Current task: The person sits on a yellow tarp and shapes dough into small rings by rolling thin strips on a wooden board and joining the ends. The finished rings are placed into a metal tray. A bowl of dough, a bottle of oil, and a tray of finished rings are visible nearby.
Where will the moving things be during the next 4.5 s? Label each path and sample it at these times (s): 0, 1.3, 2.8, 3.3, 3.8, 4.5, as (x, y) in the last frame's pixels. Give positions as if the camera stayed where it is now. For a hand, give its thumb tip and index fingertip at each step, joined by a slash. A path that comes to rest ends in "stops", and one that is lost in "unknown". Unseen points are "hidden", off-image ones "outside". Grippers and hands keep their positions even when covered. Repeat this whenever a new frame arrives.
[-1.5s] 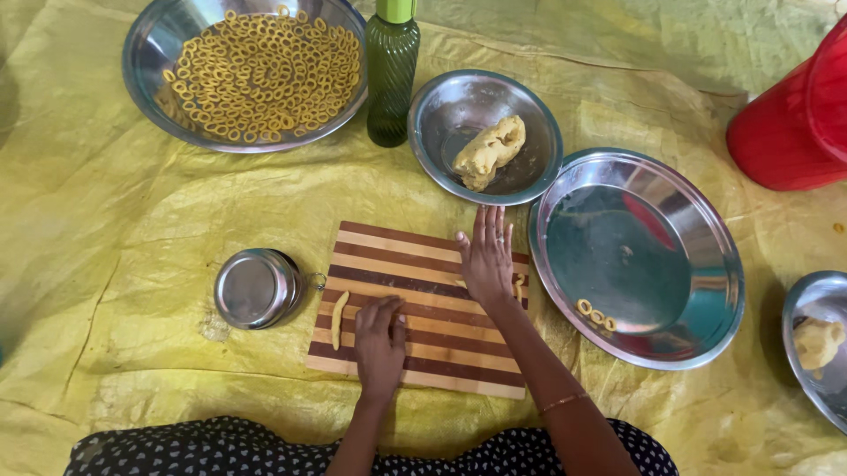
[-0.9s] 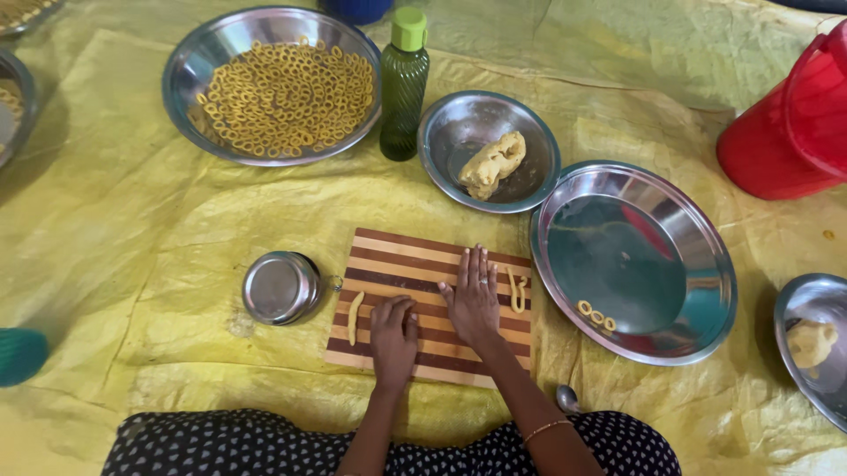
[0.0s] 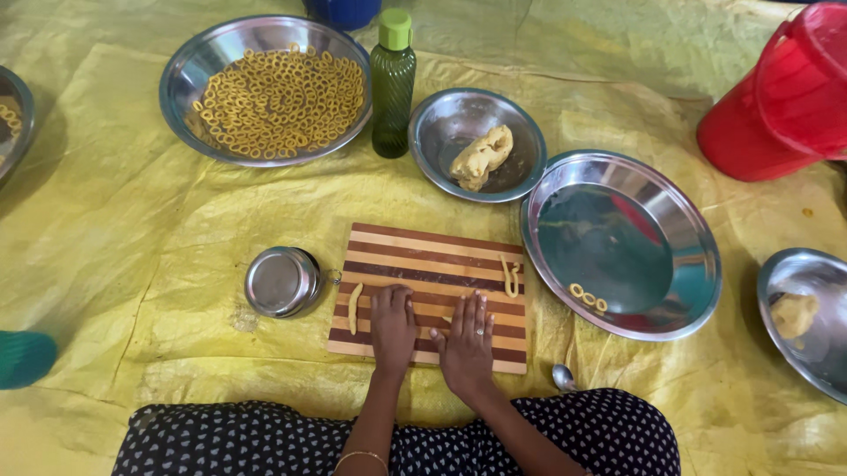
long thin dough rope: (457, 321) hidden (458, 300) (457, 309) (466, 319) (451, 281)
right hand: (433, 327)/(464, 296) (435, 266)/(463, 240) (440, 252)/(461, 219) (435, 265)/(460, 233) (448, 330)/(459, 286) (416, 248)/(440, 217)

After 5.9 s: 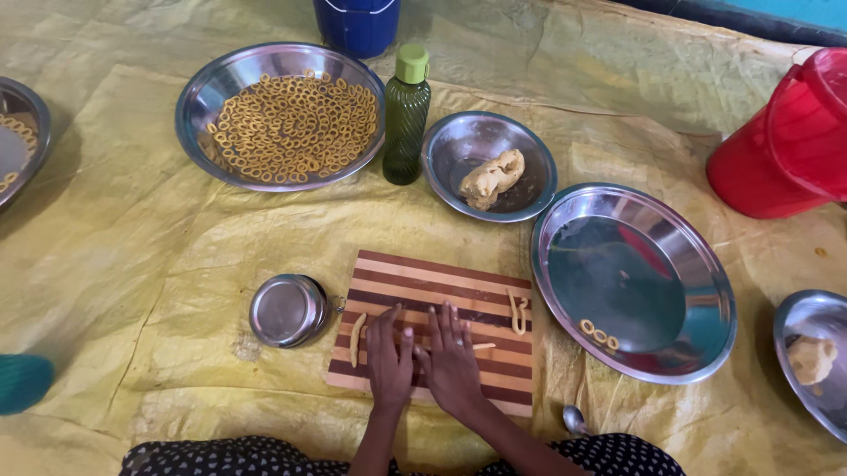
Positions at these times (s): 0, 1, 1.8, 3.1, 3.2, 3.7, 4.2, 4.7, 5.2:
long thin dough rope: (455, 349) (443, 312) (442, 281) (430, 286) (431, 301) (443, 337) (430, 294) (427, 352) (426, 298)
left hand: (408, 326)/(396, 305) (409, 318)/(395, 301) (406, 318)/(393, 298) (404, 318)/(389, 296) (405, 318)/(391, 297) (467, 331)/(436, 293) (456, 237)/(425, 206) (467, 346)/(437, 306) (457, 241)/(425, 212)
right hand: (416, 344)/(435, 306) (404, 287)/(427, 255) (417, 232)/(439, 204) (429, 250)/(450, 221) (430, 279)/(449, 248) (483, 302)/(506, 272) (477, 299)/(500, 270) (483, 302)/(499, 275) (485, 303)/(501, 279)

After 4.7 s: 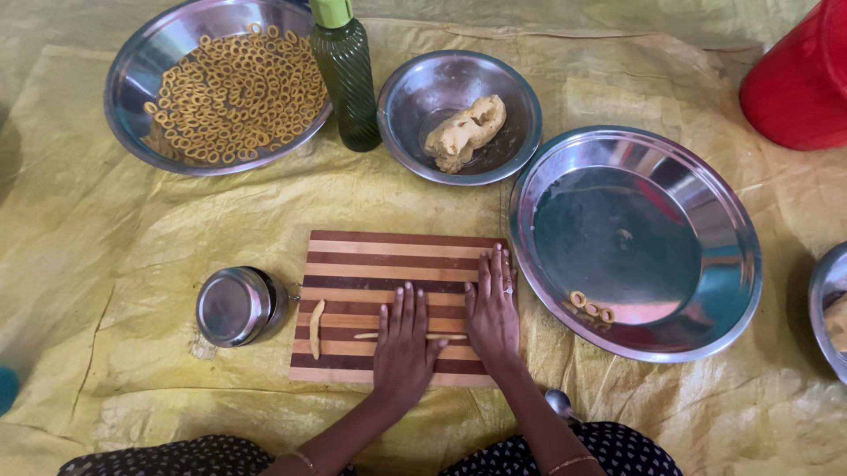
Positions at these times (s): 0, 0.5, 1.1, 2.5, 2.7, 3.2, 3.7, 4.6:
long thin dough rope: (412, 337) (410, 278) (410, 332) (410, 332) (410, 332) (410, 329) (410, 306) (412, 339)
short thick dough strip: (315, 329) (315, 329) (314, 327) (340, 244) stops
left hand: (449, 334)/(418, 289) (437, 214)/(401, 182) (323, 332)/(301, 311) (334, 266)/(343, 237) (323, 270)/(338, 233) (427, 325)/(404, 276) (393, 313)/(402, 298) (399, 328)/(403, 319)

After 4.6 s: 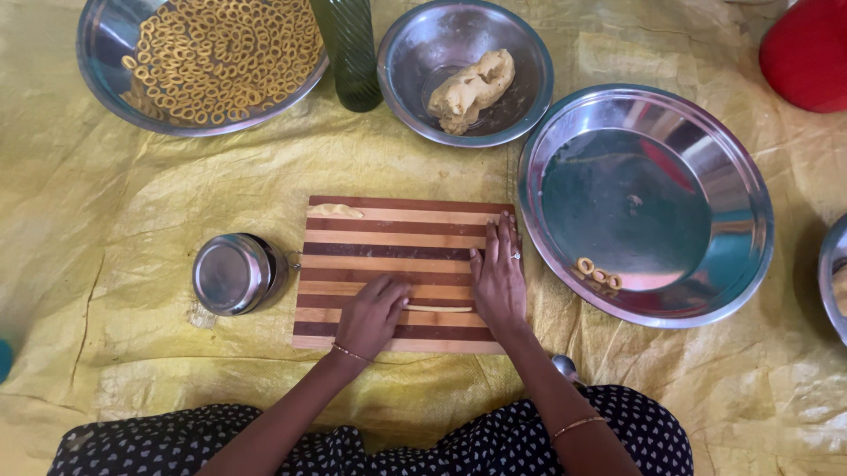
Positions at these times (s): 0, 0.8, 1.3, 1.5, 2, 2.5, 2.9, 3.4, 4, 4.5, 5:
long thin dough rope: (416, 308) (419, 316) (421, 317) (422, 318) (415, 314) (412, 314) (412, 314) (412, 313) (408, 290) (406, 327) (407, 304)
left hand: (403, 298)/(407, 289) (409, 313)/(411, 310) (411, 317)/(411, 311) (403, 320)/(409, 312) (401, 311)/(402, 311) (362, 158)/(364, 154) (357, 149)/(370, 145) (425, 308)/(397, 261) (430, 264)/(410, 211) (463, 314)/(439, 266) (469, 270)/(442, 222)

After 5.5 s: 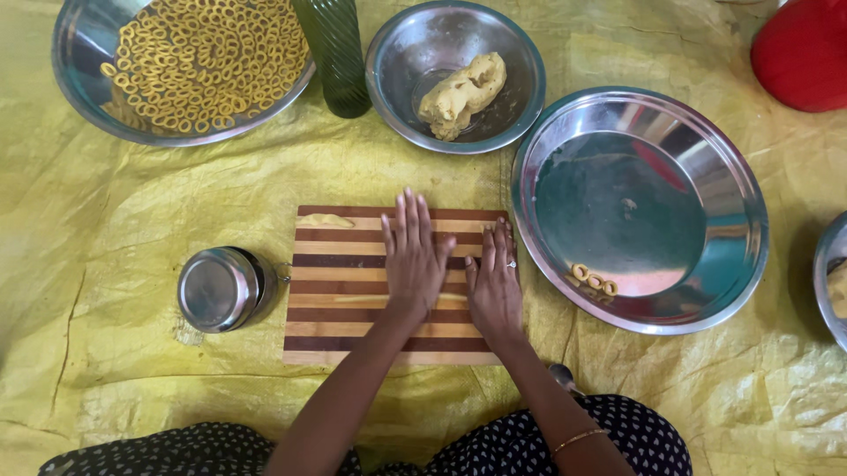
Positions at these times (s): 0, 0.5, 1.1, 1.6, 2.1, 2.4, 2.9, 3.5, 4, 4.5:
long thin dough rope: (402, 297) (399, 322) (397, 267) (395, 321) (396, 302) (397, 317) (401, 275) (398, 285) (397, 307) (398, 289)
left hand: (456, 236)/(421, 196) (448, 302)/(423, 253) (405, 224)/(376, 177) (402, 307)/(370, 257) (408, 279)/(380, 226) (443, 343)/(414, 285) (460, 220)/(422, 180) (462, 244)/(425, 202) (454, 300)/(419, 251) (391, 237)/(351, 196)

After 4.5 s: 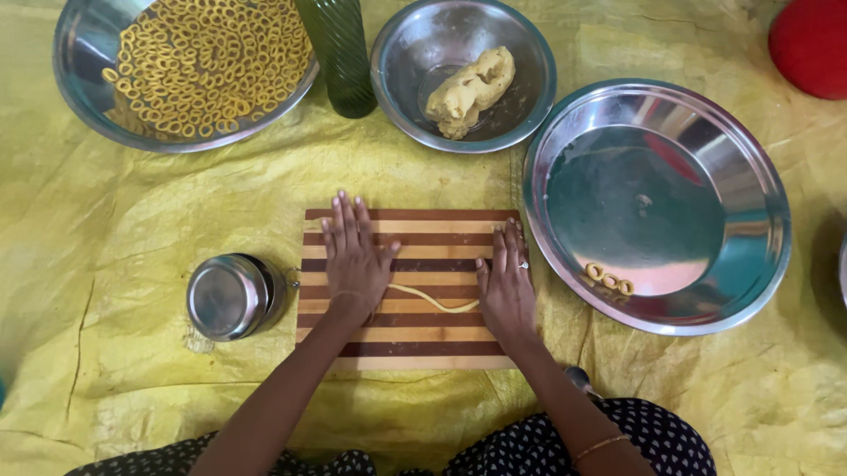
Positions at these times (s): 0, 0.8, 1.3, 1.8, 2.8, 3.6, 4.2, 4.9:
long thin dough rope: (408, 290) (411, 291) (404, 312) (410, 287) (409, 289) (405, 319) (409, 303) (389, 315)
left hand: (399, 237)/(358, 197) (428, 269)/(393, 222) (419, 320)/(391, 270) (456, 255)/(421, 209) (403, 246)/(366, 204) (413, 321)/(388, 265) (413, 302)/(378, 258) (282, 302)/(306, 294)
right hand: (481, 260)/(500, 227) (480, 260)/(500, 229) (481, 260)/(502, 228) (481, 263)/(501, 231) (483, 262)/(502, 230) (481, 262)/(500, 231) (486, 264)/(506, 232) (373, 318)/(380, 306)

